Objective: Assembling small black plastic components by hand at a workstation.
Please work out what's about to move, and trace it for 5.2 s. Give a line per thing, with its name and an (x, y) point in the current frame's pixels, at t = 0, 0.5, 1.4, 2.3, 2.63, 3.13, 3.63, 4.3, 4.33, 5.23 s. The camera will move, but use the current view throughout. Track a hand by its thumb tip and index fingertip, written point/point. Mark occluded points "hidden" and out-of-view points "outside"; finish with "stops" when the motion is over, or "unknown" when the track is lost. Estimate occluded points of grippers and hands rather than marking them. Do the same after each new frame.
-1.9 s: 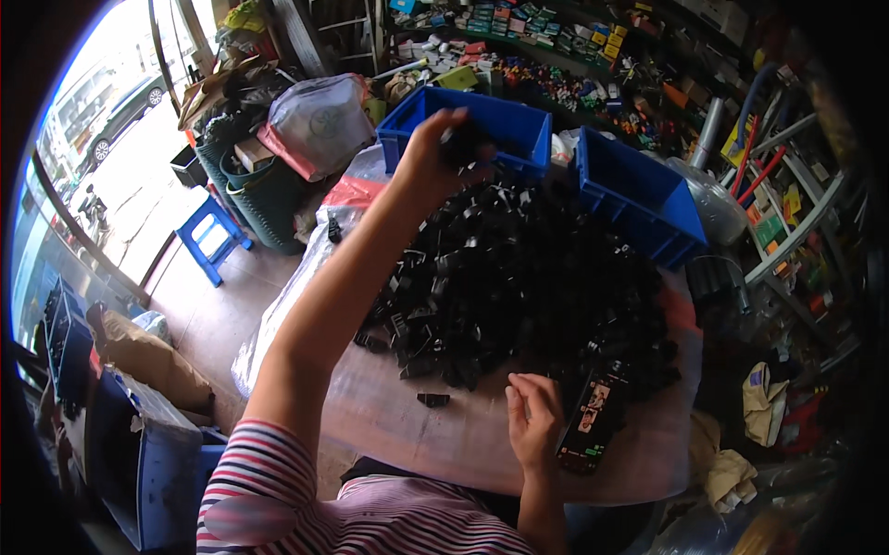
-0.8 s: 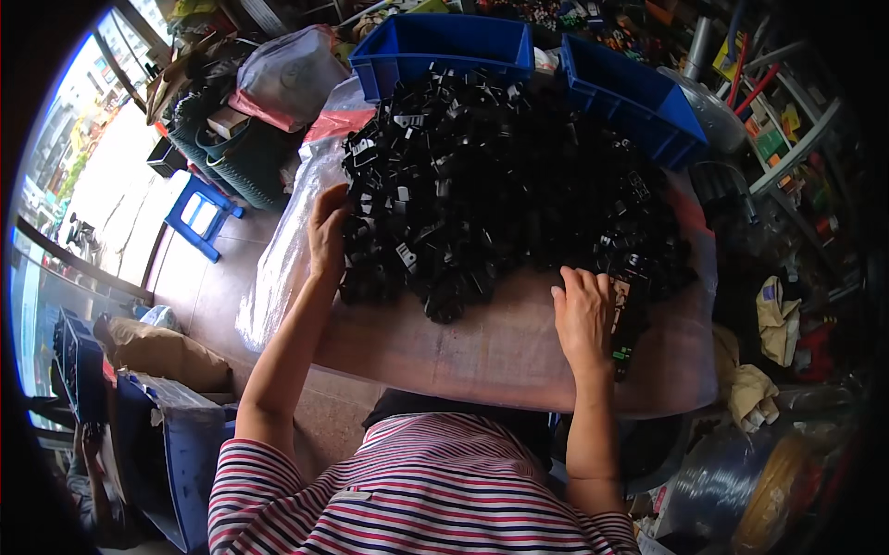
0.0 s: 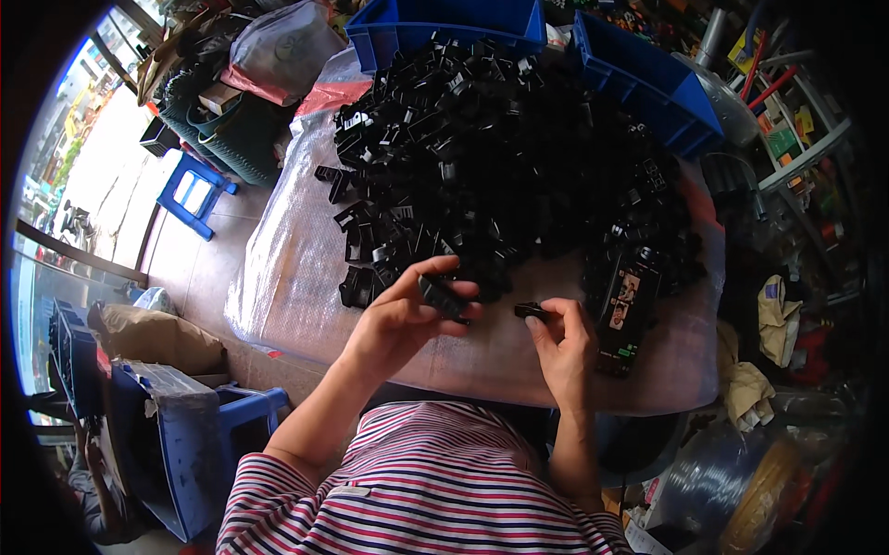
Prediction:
black plastic housing: (442, 297) (461, 344) (490, 346) (403, 330) (444, 322) (492, 314) (487, 320) (481, 320) (480, 320) (481, 327)
small black plastic insert: (529, 311) (522, 306) (514, 351) (534, 308) (540, 293) stops
left hand: (425, 306)/(448, 253) (478, 330)/(485, 320) (500, 358)/(504, 332) (443, 338)/(441, 308) (485, 346)/(526, 308) (489, 339)/(506, 322) (483, 337)/(496, 310) (478, 340)/(481, 319) (477, 341)/(479, 319) (480, 349)/(480, 322)
right hand: (533, 320)/(547, 305) (529, 323)/(533, 303) (509, 365)/(513, 340) (521, 320)/(527, 293) (515, 334)/(518, 324) (611, 377)/(625, 365) (630, 382)/(641, 371) (621, 358)/(626, 348) (620, 357)/(626, 347) (613, 363)/(616, 353)

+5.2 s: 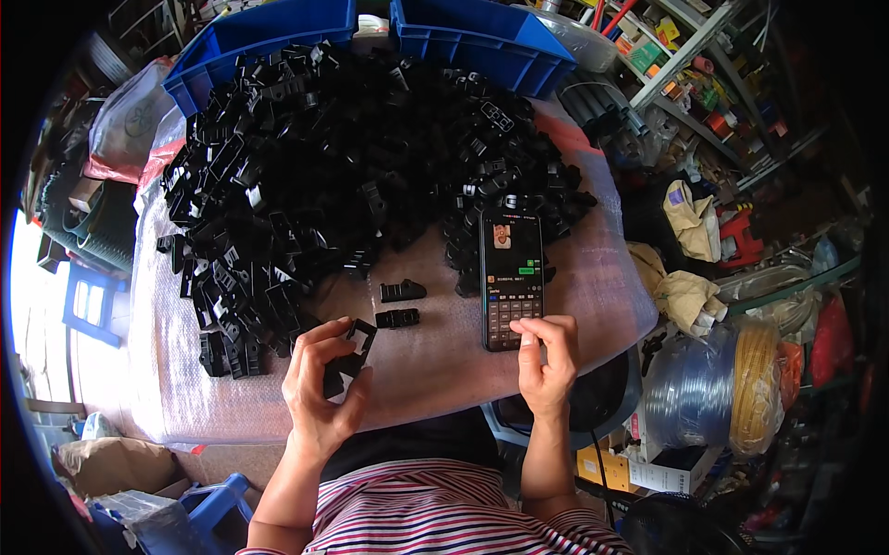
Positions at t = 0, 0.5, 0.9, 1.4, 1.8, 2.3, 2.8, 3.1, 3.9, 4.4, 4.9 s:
black plastic housing: (351, 351) (351, 357) (348, 356) (342, 361) (347, 362) (349, 364) (351, 366) (350, 365) (352, 368) (339, 365) (326, 362)
right hand: (521, 333)/(520, 322) (526, 329)/(526, 312) (533, 332)/(531, 317) (550, 335)/(544, 325) (539, 337)/(532, 328) (552, 335)/(542, 326) (528, 338)/(521, 331) (532, 332)/(524, 322) (534, 329)/(530, 319) (532, 332)/(529, 322) (528, 327)/(523, 314)

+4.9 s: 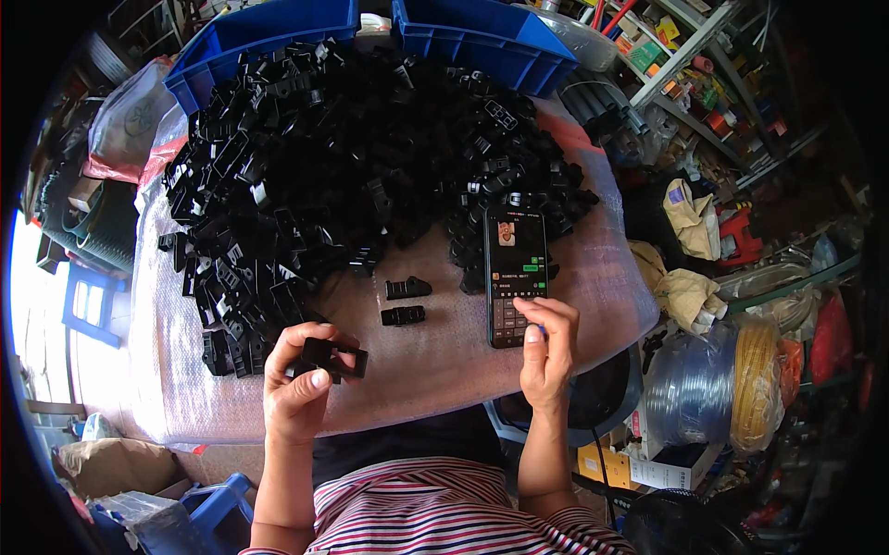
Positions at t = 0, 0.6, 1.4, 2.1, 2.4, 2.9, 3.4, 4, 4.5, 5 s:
black plastic housing: (332, 359) (341, 360) (352, 368) (351, 396) (336, 398) (358, 384) (335, 367) (348, 368) (362, 354) (354, 362)
small black plastic insert: (408, 289) (408, 289) (408, 289) (408, 289) (390, 347) (368, 378) hidden hidden hidden hidden
small black plastic insert: (403, 316) (403, 316) (406, 347) hidden hidden hidden hidden hidden hidden hidden
small black plastic insert: hidden hidden hidden hidden hidden hidden (402, 266) (379, 388) (381, 352) (375, 348)
left hand: (323, 380)/(324, 326) (331, 369)/(340, 313) (351, 381)/(344, 334) (339, 401)/(344, 379) (318, 410)/(323, 350) (363, 403)/(351, 384) (321, 379)/(321, 340) (349, 370)/(345, 330) (354, 349)/(349, 312) (359, 363)/(353, 320)
right hand: (534, 324)/(529, 311) (557, 312)/(553, 299) (409, 356)/(400, 330) (392, 357)/(386, 318) (381, 344)/(376, 309) (382, 359)/(355, 330) (407, 286)/(401, 259) (384, 359)/(371, 352) (387, 352)/(378, 329) (385, 363)/(381, 327)

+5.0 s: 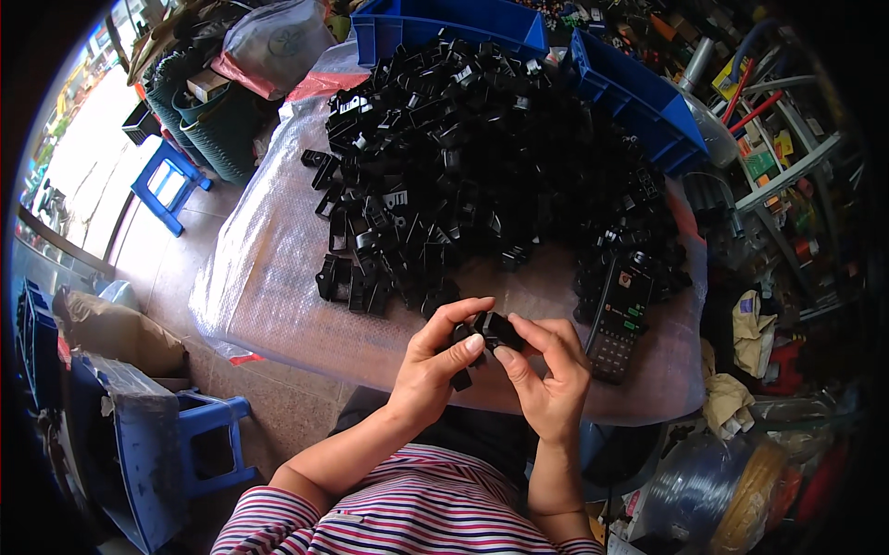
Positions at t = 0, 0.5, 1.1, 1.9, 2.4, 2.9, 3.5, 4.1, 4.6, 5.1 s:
black plastic housing: (475, 337) (467, 356) (462, 355) (417, 353) (430, 351) (411, 357) (367, 208) hidden hidden hidden
small black plastic insert: (503, 332) (490, 356) (490, 363) (439, 354) (450, 354) (429, 358) (374, 194) hidden hidden hidden
black plastic housing: hidden hidden hidden hidden hidden hidden hidden hidden (511, 324) (477, 335)
small black plastic insert: hidden hidden hidden hidden hidden hidden hidden (504, 327) (521, 343) (525, 342)
left hand: (480, 340)/(484, 302) (485, 369)/(474, 321) (471, 362)/(471, 314) (414, 356)/(410, 325) (419, 353)/(422, 320) (419, 363)/(410, 332) (326, 172)/(369, 163) (473, 310)/(507, 284) (492, 318)/(519, 304) (480, 353)/(484, 312)
right hand: (503, 348)/(518, 315) (480, 373)/(501, 348) (484, 378)/(504, 354) (435, 373)/(451, 341) (449, 373)/(462, 339) (423, 378)/(436, 338) (472, 326)/(481, 296) (505, 343)/(518, 315) (520, 360)/(525, 337) (528, 355)/(538, 333)

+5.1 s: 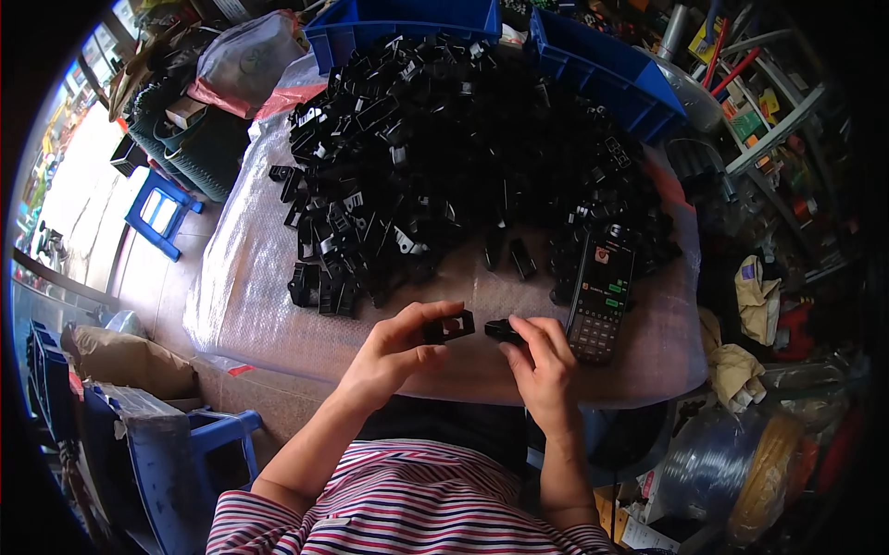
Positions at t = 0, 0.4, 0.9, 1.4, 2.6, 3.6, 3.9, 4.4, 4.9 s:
black plastic housing: (447, 327) (455, 348) (457, 345) (443, 330) (439, 328) (442, 336) (445, 337) (441, 342) (408, 331)
small black plastic insert: (501, 330) (481, 353) (480, 347) hidden hidden hidden hidden hidden hidden
small black plastic insert: (522, 258) (522, 258) (522, 258) (459, 344) (508, 266) (492, 274) (504, 311) (472, 345) hidden
left hand: (449, 345)/(455, 304) (463, 367)/(469, 331) (458, 352)/(465, 326) (444, 347)/(453, 306) (431, 332)/(447, 308) (436, 344)/(448, 309) (444, 348)/(451, 308) (457, 362)/(458, 308) (408, 331)/(416, 305)
right hand: (506, 343)/(513, 320) (473, 370)/(487, 338) (479, 362)/(484, 331) (460, 353)/(467, 319) (613, 274)/(616, 247) (494, 287)/(493, 260) (485, 329)/(500, 295) (457, 367)/(468, 328) (449, 332)/(453, 292)

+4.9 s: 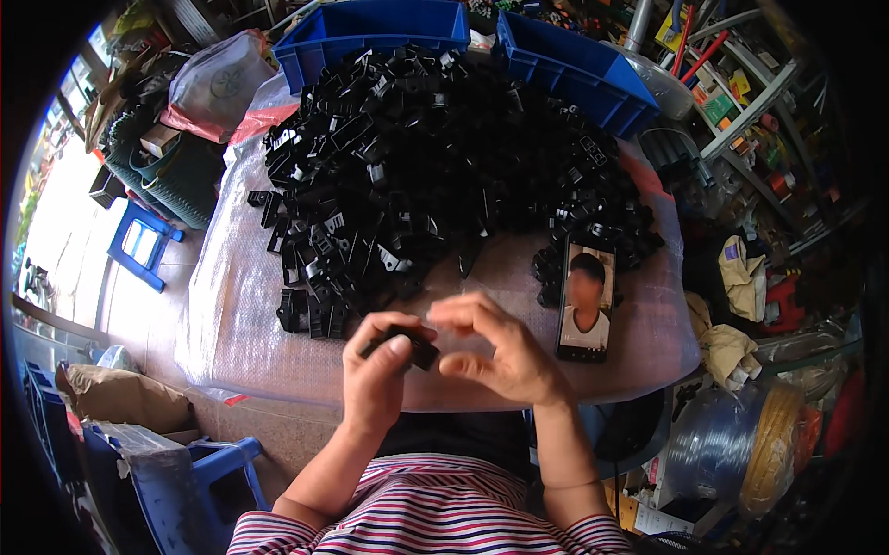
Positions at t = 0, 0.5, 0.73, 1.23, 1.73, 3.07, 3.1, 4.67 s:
black plastic housing: (403, 347) (414, 341) (422, 337) (412, 339) (445, 342) (432, 371) (431, 372) hidden
small black plastic insert: (468, 258) (436, 340) hidden hidden hidden hidden hidden hidden
left hand: (403, 348)/(408, 320) (427, 357)/(420, 322) (419, 350)/(408, 321) (390, 339)/(409, 315) (451, 350)/(448, 324) (452, 387)/(440, 357) (449, 386)/(436, 356) (434, 342)/(449, 307)
right hand: (443, 344)/(444, 305) (449, 324)/(446, 313) (482, 251)/(481, 224) (501, 258)/(504, 230) (541, 280)/(534, 260) (451, 390)/(459, 347) (447, 390)/(456, 349) (502, 327)/(499, 299)

